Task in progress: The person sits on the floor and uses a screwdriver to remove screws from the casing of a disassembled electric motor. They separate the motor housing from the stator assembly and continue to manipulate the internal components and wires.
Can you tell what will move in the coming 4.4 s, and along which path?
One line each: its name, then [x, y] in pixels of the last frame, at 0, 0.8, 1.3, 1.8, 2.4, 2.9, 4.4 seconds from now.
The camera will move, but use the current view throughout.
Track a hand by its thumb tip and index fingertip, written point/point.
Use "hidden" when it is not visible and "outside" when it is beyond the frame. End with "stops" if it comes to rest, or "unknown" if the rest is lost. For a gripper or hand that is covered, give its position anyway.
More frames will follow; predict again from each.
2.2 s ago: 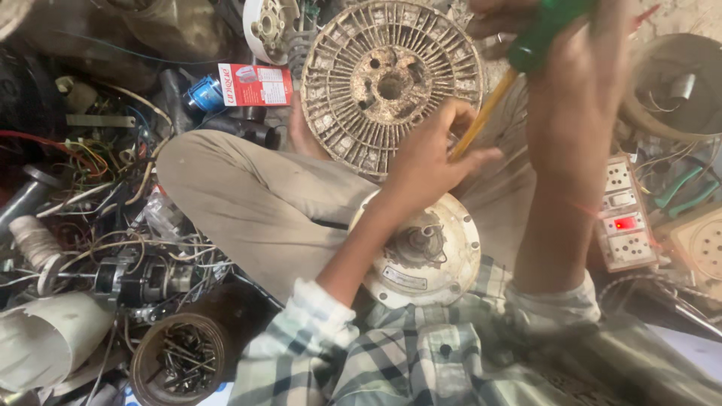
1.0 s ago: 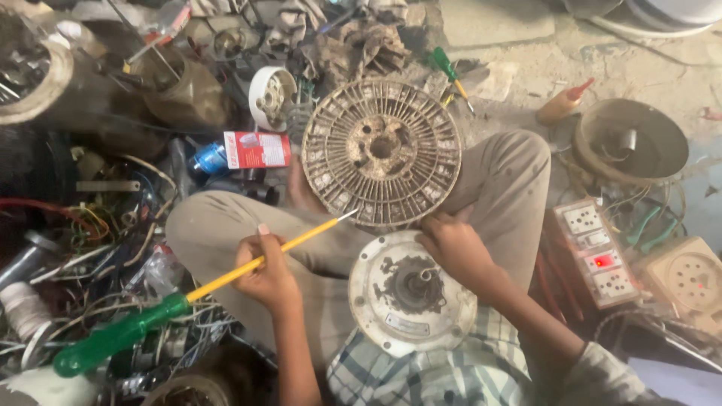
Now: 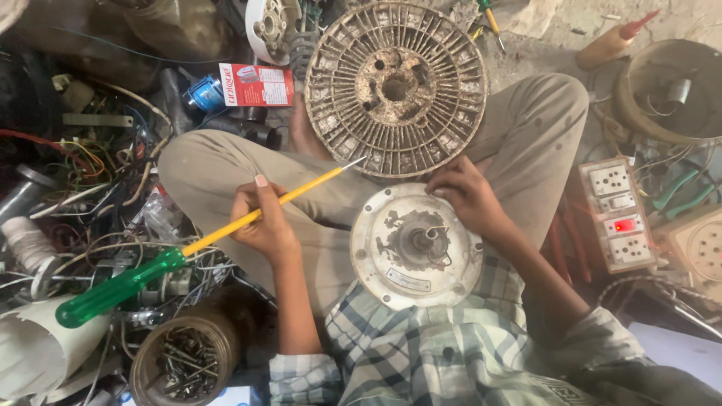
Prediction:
large green-handled screwdriver with yellow shaft: [201, 244] [203, 241] [204, 242] [202, 241] [188, 255] [354, 195] [445, 215]
round white motor housing: [416, 246] [416, 246] [416, 246] [416, 246] [416, 246] [430, 262] [423, 253]
left hand: [260, 179]/[272, 191] [261, 178]/[273, 191] [263, 179]/[275, 192] [263, 177]/[275, 190] [250, 193]/[257, 198] [370, 228]/[378, 219] [425, 247]/[445, 227]
right hand: [436, 193]/[432, 189] [435, 194]/[432, 183] [436, 192]/[433, 187] [434, 193]/[436, 183] [655, 117]/[658, 106] [530, 179]/[527, 169] [481, 291]/[475, 295]

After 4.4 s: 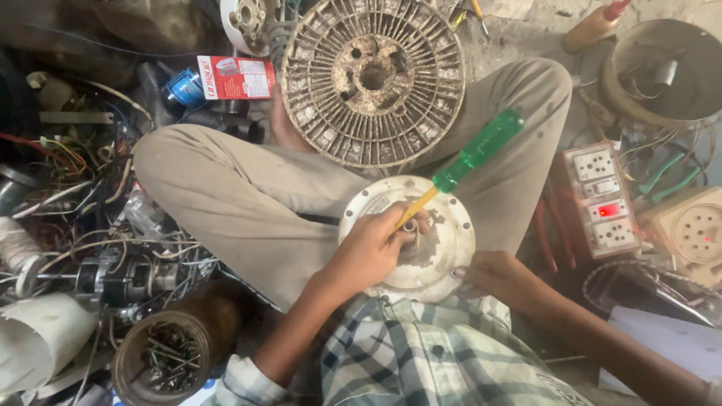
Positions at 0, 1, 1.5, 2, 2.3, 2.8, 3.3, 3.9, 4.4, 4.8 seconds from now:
large green-handled screwdriver with yellow shaft: [424, 200] [507, 59] [487, 62] [465, 74] [438, 64] [450, 56] [469, 74] [462, 37] [456, 98] [454, 171]
round white motor housing: [408, 239] [409, 232] [407, 231] [410, 233] [401, 230] [389, 199] [389, 199] [389, 199] [403, 241] [405, 292]
left hand: [404, 232]/[423, 212] [407, 170]/[420, 163] [416, 166]/[419, 157] [413, 168]/[417, 160] [369, 162]/[383, 160] [472, 72]/[493, 37] [552, 55]/[566, 61] [406, 137]/[405, 126] [419, 215]/[428, 229] [424, 249]/[429, 282]
right hand: [465, 276]/[460, 280] outside outside outside outside outside outside outside outside [610, 12]/[568, 9]

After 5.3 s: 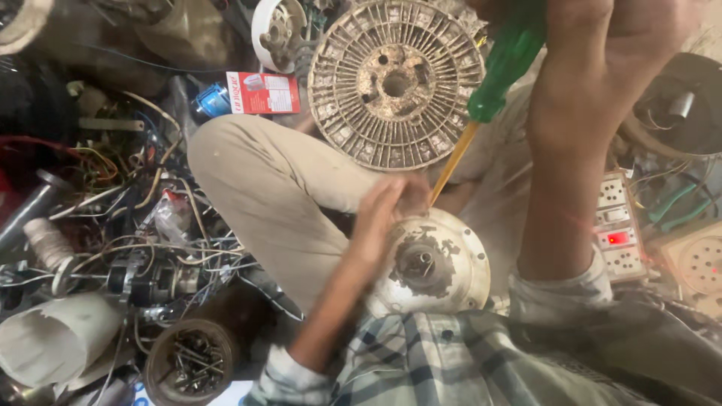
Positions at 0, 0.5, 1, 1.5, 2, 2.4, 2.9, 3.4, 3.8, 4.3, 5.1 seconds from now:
large green-handled screwdriver with yellow shaft: [469, 133] [443, 117] [446, 110] [449, 104] [451, 99] [460, 93] [454, 100] [464, 73] [432, 138] [423, 148] [435, 99]
round white motor housing: [424, 264] [411, 221] [411, 221] [411, 221] [426, 247] [426, 252] [423, 248] [416, 227] [416, 227] [416, 227] [426, 246]
left hand: [409, 183]/[431, 184] [482, 109]/[494, 101] [498, 111]/[498, 49] [448, 96]/[445, 83] [425, 191]/[432, 184] [425, 194]/[432, 190] [424, 195]/[429, 188] [500, 112]/[522, 89] [494, 116]/[501, 70] [472, 107]/[477, 76] [421, 193]/[424, 186]
right hand: outside outside [439, 10]/[438, 29] [372, 4]/[381, 32] outside/[449, 23] outside/[468, 3] outside outside outside outside/[421, 12] outside/[421, 30]

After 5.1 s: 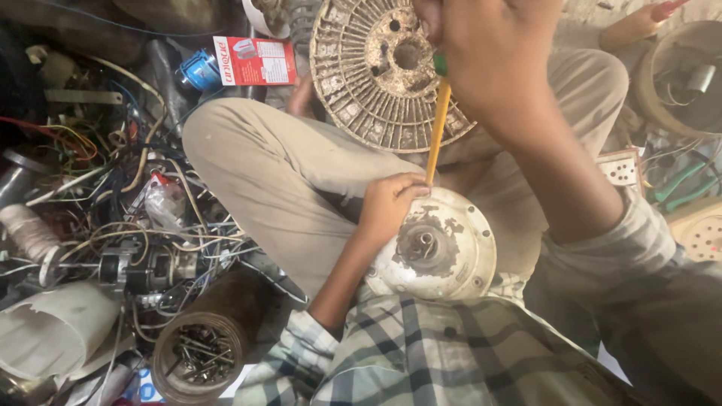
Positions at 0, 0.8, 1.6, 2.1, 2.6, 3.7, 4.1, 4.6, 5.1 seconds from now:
large green-handled screwdriver with yellow shaft: [443, 95] [446, 117] [449, 140] [441, 119] [430, 93] [436, 112] [438, 102] [449, 100] [441, 89]
left hand: [424, 190]/[427, 182] [434, 197]/[436, 179] [529, 96]/[549, 41] [489, 72]/[489, 32] [476, 103]/[468, 73] [421, 188]/[430, 184] [420, 185]/[429, 176] [428, 180]/[432, 180] [437, 183]/[439, 178]
right hand: outside/[435, 25] outside/[444, 11] outside outside outside/[468, 19] outside/[418, 5] outside outside outside

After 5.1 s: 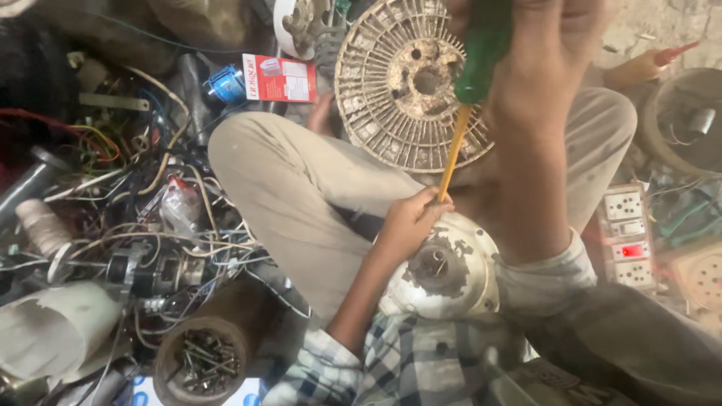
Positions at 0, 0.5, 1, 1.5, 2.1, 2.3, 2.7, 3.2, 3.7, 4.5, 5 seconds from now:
large green-handled screwdriver with yellow shaft: [461, 120] [458, 126] [439, 141] [482, 111] [487, 113] [470, 126] [484, 127] [462, 143] [480, 149] [289, 155] [243, 202]
left hand: [445, 208]/[447, 203] [454, 156]/[466, 131] [440, 155]/[460, 151] [443, 191]/[456, 190] [446, 196]/[460, 191] [446, 196]/[462, 188] [451, 180]/[468, 158] [458, 184]/[459, 165] [478, 184]/[474, 153] [347, 145]/[351, 155] [274, 162]/[285, 191]
right hand: outside/[472, 29] [516, 12]/[479, 66] [444, 16]/[433, 65] outside/[513, 38] outside/[535, 53] outside/[531, 67] outside/[547, 21] [556, 6]/[511, 9] [559, 30]/[531, 18] [450, 188]/[457, 179] [436, 218]/[438, 208]

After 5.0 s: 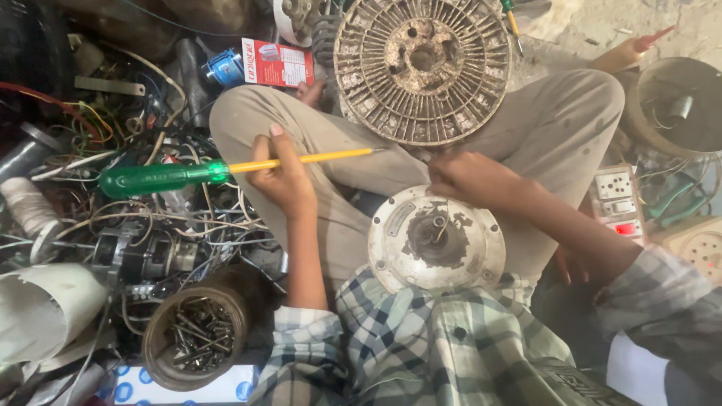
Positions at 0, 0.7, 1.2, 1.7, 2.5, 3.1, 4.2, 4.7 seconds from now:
large green-handled screwdriver with yellow shaft: [244, 167] [248, 169] [245, 170] [247, 169] [247, 168] [250, 170] [246, 175] [590, 208]
small metal screw: hidden hidden hidden hidden [433, 192] [437, 189] outside hidden
left hand: [275, 128]/[285, 159] [280, 129]/[286, 159] [280, 128]/[287, 155] [281, 129]/[286, 158] [283, 129]/[288, 157] [285, 130]/[288, 158] [279, 135]/[288, 166] [528, 224]/[529, 198]
right hand: [432, 192]/[435, 183] [442, 196]/[433, 194] [439, 193]/[432, 184] [434, 192]/[427, 190] [434, 191]/[425, 187] [442, 175]/[435, 174] outside outside

